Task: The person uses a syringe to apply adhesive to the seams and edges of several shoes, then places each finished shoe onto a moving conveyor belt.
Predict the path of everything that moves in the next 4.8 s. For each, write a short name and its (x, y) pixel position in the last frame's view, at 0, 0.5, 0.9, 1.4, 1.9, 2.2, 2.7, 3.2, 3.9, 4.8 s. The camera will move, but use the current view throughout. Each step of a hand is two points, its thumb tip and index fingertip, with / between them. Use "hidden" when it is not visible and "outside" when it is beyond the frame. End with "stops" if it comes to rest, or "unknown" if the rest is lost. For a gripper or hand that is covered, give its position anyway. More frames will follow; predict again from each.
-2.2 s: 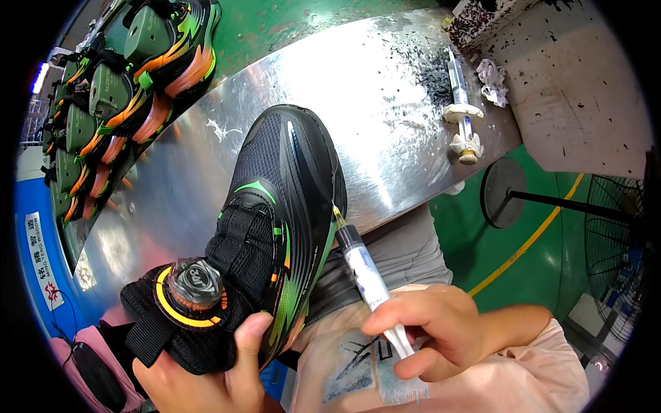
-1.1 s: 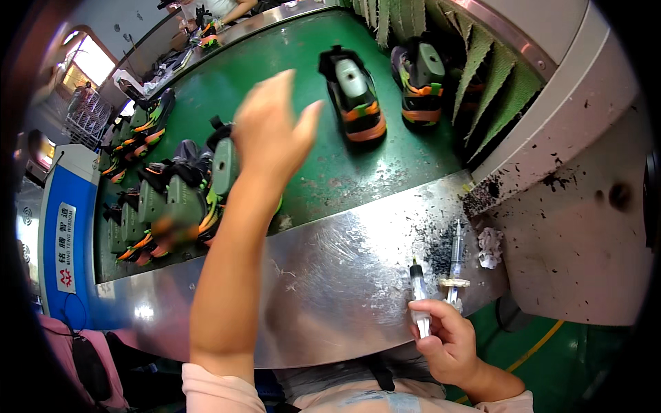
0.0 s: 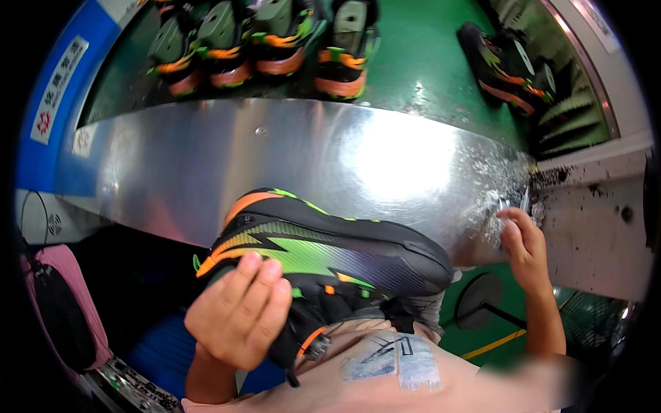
black, green and orange sneaker: (320, 263) (296, 257) (288, 255) (296, 268) (314, 270) (316, 268) (332, 245) (323, 220) (371, 228) (399, 241)
black-tipped syringe: (505, 212) (327, 209) (292, 204) (349, 249) (448, 288) (470, 292) (495, 265) (486, 241) (495, 235) (481, 268)
left hand: (276, 296)/(280, 283) (284, 310)/(294, 296) (278, 304)/(283, 288) (276, 318)/(284, 307) (267, 312)/(263, 299) (277, 310)/(265, 283) (269, 266)/(267, 220) (254, 259)/(261, 159) (357, 274)/(342, 221) (406, 296)/(389, 261)
right hand: (511, 222)/(501, 217) (422, 110)/(316, 196) (308, 118)/(292, 200) (438, 242)/(379, 258) (559, 310)/(475, 306) (560, 325)/(498, 315) (572, 275)/(509, 280) (539, 257)/(480, 255) (535, 268)/(485, 249) (492, 323)/(469, 285)

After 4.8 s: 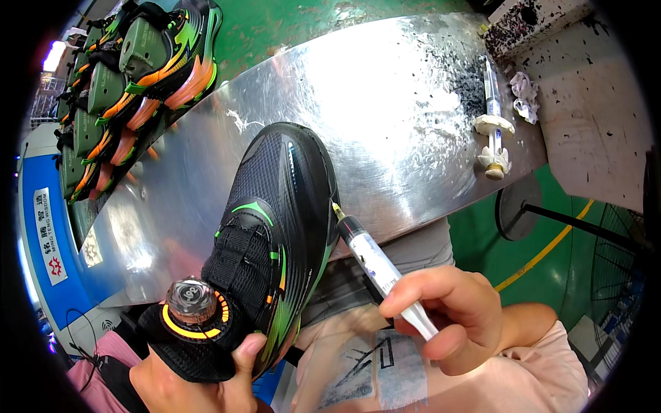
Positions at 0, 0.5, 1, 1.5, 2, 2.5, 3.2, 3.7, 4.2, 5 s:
black, green and orange sneaker: (258, 253) (255, 260) (205, 243) (208, 240) (207, 234) (204, 237) (170, 227) (194, 253) (207, 245) (195, 243)
black-tipped syringe: (380, 271) (359, 321) (412, 115) (399, 115) (385, 116) (385, 116) (436, 128) (133, 100) (130, 175) (99, 134)
left hand: (249, 337)/(205, 305) (243, 339)/(198, 306) (168, 291)/(153, 276) (175, 322)/(157, 296) (189, 318)/(164, 295) (183, 313)/(161, 285) (220, 342)/(233, 312) (241, 360)/(225, 336) (235, 367)/(222, 338) (236, 365)/(218, 333)
right hand: (415, 369)/(380, 293) outside/(356, 359) (393, 188)/(399, 144) (386, 185)/(385, 140) (275, 173)/(260, 164) (449, 135)/(449, 108) (434, 174)/(424, 132) unknown

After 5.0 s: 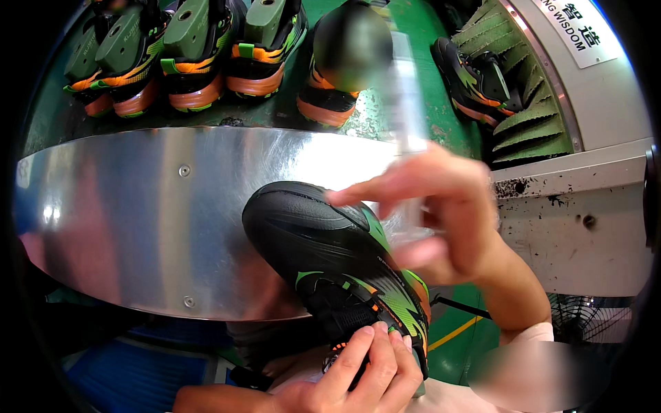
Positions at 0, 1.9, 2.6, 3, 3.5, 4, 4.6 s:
black, green and orange sneaker: (341, 268) (436, 276) (303, 302) (280, 296) (293, 304) (294, 305) (288, 298)
black-tipped syringe: (406, 134) (430, 207) stops
clear syringe with tape-wrapped grip: hidden (490, 260) (428, 249) (392, 241) (447, 299) (470, 315) (457, 319)
left hand: (404, 366)/(404, 339) (401, 287)/(433, 225) (367, 377)/(362, 359) (372, 376)/(360, 357) (351, 382)/(354, 369) (342, 382)/(346, 370) (345, 380)/(347, 368)
right hand: (371, 273)/(359, 189) (495, 302)/(491, 245) (580, 236)/(437, 251) (550, 213)/(370, 246) (560, 291)/(435, 294) (598, 306)/(455, 311) (543, 352)/(431, 307)

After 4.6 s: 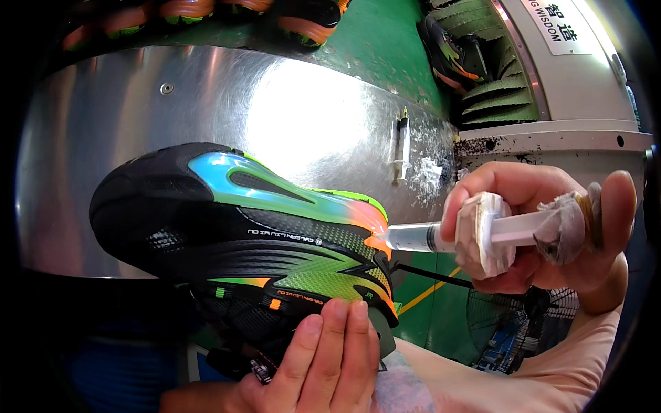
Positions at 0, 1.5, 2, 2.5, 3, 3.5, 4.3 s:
black, green and orange sneaker: (253, 243) (316, 227) (373, 166) (355, 152) (420, 47) (426, 44) (426, 44)
black, green and orange sneaker: (312, 21) (312, 21) (312, 21) (312, 21) (312, 21) (327, 3) (272, 234)
clear syringe with tape-wrapped grip: (470, 234) (457, 238) (454, 210) (455, 203) (453, 191) (453, 181) (457, 187)
left hand: (343, 341)/(343, 324) (375, 310)/(381, 285) (367, 188)/(399, 82) (381, 110)/(354, 30) (435, 40)/(443, 46) outside (354, 327)/(368, 308)
right hand: (627, 167)/(442, 220) (550, 240)/(448, 232) (513, 232)/(414, 206) (497, 242)/(441, 191) (469, 245)/(447, 190) (453, 216)/(445, 172) (474, 199)/(455, 176)

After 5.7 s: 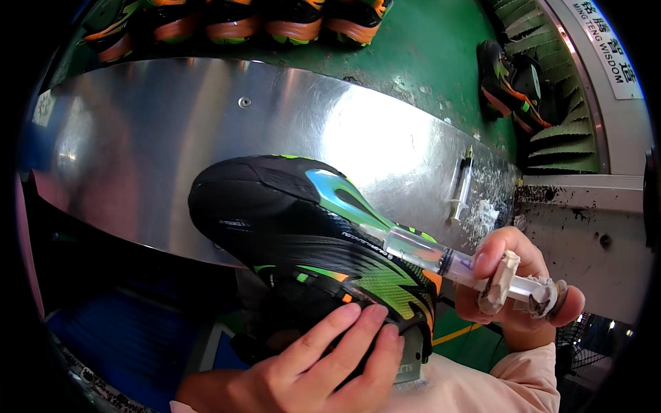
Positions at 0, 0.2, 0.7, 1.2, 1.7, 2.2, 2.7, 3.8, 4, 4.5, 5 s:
black, green and orange sneaker: (320, 248) (311, 266) (301, 272) (319, 257) (316, 248) (323, 246) (333, 248) (320, 252) (319, 248) (311, 260) (314, 257)
clear syringe with tape-wrapped grip: (470, 271) (480, 294) (496, 323) (495, 294) (473, 303) (476, 319) (492, 332) (461, 259) (453, 258) (523, 277) (490, 270)
left hand: (375, 356)/(389, 342) (358, 365)/(374, 357) (324, 364)/(339, 361) (358, 369)/(369, 360) (362, 369)/(369, 356) (371, 361)/(377, 348) (379, 361)/(386, 350) (370, 350)/(380, 338) (368, 349)/(376, 339) (347, 342)/(374, 335) (364, 345)/(377, 334)
right hand: (597, 307)/(475, 260) (590, 298)/(488, 289) (593, 330)/(493, 312) (646, 185)/(478, 285) unknown

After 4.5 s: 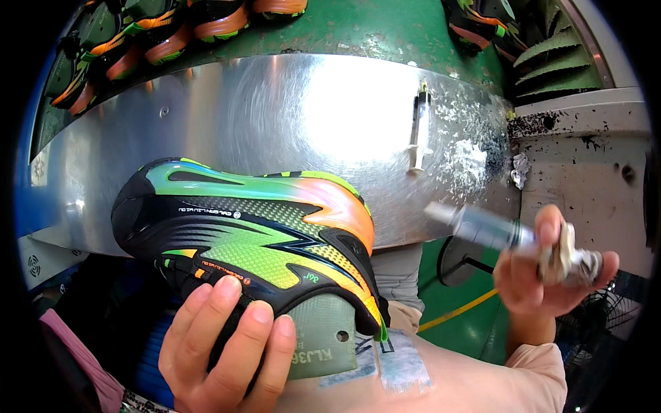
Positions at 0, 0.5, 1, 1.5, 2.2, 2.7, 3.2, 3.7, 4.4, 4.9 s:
black, green and orange sneaker: (253, 248) (248, 243) (249, 245) (245, 256) (248, 259) (252, 257) (249, 259) (266, 247) (333, 179) (262, 169)
clear syringe with tape-wrapped grip: (522, 242) (448, 241) (359, 210) (502, 165) (407, 219) (521, 229) (449, 253) (467, 271) (469, 228) (520, 181)
left hand: (269, 338)/(286, 332) (272, 343)/(285, 331) (287, 351)/(285, 325) (295, 376)/(282, 340) (279, 355)/(283, 350) (289, 372)/(283, 336) (302, 382)/(284, 343) (289, 345)/(287, 330) (281, 193)/(273, 42) (184, 100)/(158, 23)
right hand: (613, 254)/(532, 231) (611, 234)/(447, 230) (387, 375)/(339, 215) (483, 197)/(506, 152) (417, 357)/(381, 233) (571, 242)/(513, 209) (604, 236)/(452, 241) (587, 275)/(473, 263) (552, 251)/(420, 223) (510, 237)/(499, 166)

